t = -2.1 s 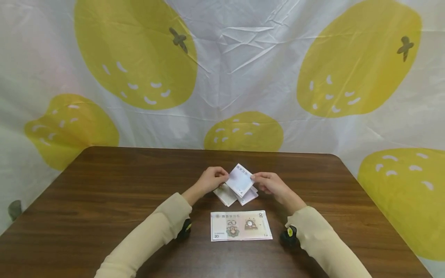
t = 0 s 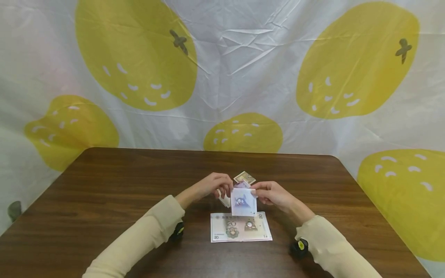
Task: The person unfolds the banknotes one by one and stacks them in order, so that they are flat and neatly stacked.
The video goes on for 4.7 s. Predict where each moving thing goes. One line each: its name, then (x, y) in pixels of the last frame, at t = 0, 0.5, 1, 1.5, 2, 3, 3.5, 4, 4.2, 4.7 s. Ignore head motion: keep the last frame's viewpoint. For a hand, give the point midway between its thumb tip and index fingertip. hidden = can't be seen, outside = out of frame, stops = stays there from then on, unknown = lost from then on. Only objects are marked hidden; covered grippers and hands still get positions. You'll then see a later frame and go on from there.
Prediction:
pale blue 10 banknote: (243, 202) (237, 205) (240, 209) (242, 216) (240, 223) (240, 226) stops
left hand: (233, 183) (232, 188) (227, 194) (224, 202) (224, 209) (223, 211) (223, 210) (227, 195) (229, 192) (229, 187)
right hand: (252, 189) (255, 189) (258, 192) (259, 198) (258, 204) (258, 210) (258, 210) (260, 195) (260, 192) (259, 191)

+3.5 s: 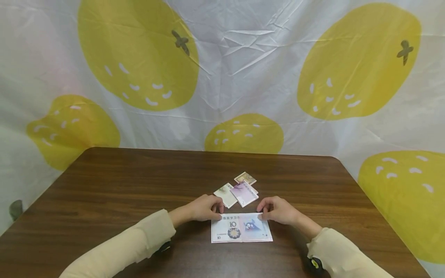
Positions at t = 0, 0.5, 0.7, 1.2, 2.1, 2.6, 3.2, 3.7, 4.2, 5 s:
light purple 5 banknote: (244, 194) (244, 194) (244, 194) (244, 194) (245, 194) (245, 195) (245, 192) (244, 193) (242, 197) (240, 205)
left hand: (224, 211) (228, 196) (229, 192) (230, 188) (234, 189) (235, 189) (233, 189) (235, 188) (239, 184) (236, 190)
right hand: (259, 210) (261, 196) (261, 193) (259, 192) (256, 193) (257, 194) (256, 191) (256, 190) (253, 193) (251, 195)

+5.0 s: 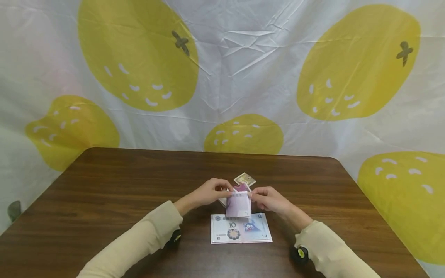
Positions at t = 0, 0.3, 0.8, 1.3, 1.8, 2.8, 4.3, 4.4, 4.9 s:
light purple 5 banknote: (238, 205) (240, 205) (237, 208) (239, 213) (240, 221) (239, 227) stops
left hand: (235, 191) (234, 190) (229, 192) (226, 199) (225, 207) (223, 212) (220, 189) stops
right hand: (251, 195) (251, 194) (255, 193) (258, 197) (259, 203) (258, 211) (254, 193) (252, 192) (245, 193)

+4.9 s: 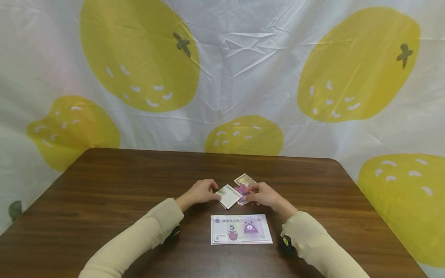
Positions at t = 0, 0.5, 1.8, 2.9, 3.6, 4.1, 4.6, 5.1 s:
pale green 1 banknote: (228, 196) (228, 197) (231, 193) (235, 199) (237, 204) (242, 206) (238, 209) (238, 214)
left hand: (222, 190) (222, 193) (223, 191) (232, 187) (232, 191) (232, 191) (230, 192) (229, 197)
right hand: (245, 194) (244, 195) (244, 193) (247, 193) (248, 194) (251, 194) (254, 195) (255, 197)

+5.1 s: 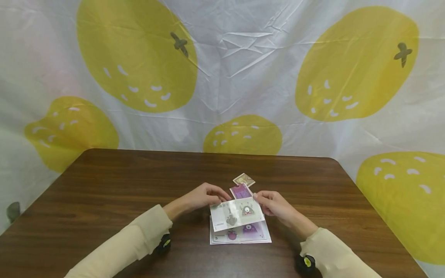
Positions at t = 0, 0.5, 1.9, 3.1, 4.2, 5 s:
pale green 1 banknote: (237, 214) (239, 220) (239, 227) stops
left hand: (227, 197) (229, 203) (224, 212) (226, 192) (234, 185) (235, 188)
right hand: (254, 197) (256, 204) (257, 211) (258, 192) (253, 191) (252, 193)

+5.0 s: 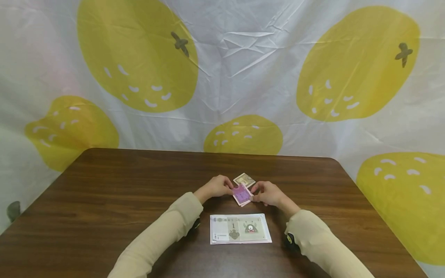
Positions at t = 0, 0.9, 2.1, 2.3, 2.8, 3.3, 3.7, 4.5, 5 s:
small dark purple banknote: (242, 195) (242, 193) (242, 202) (244, 206) (246, 208) (241, 209) (240, 211) (239, 223) (240, 227)
left hand: (235, 188) (233, 187) (241, 190) (239, 193) (238, 194) (235, 195) (232, 197) (232, 208) (233, 212)
right hand: (253, 193) (253, 189) (253, 193) (251, 194) (253, 194) (254, 194) (255, 195) (256, 206) (257, 210)

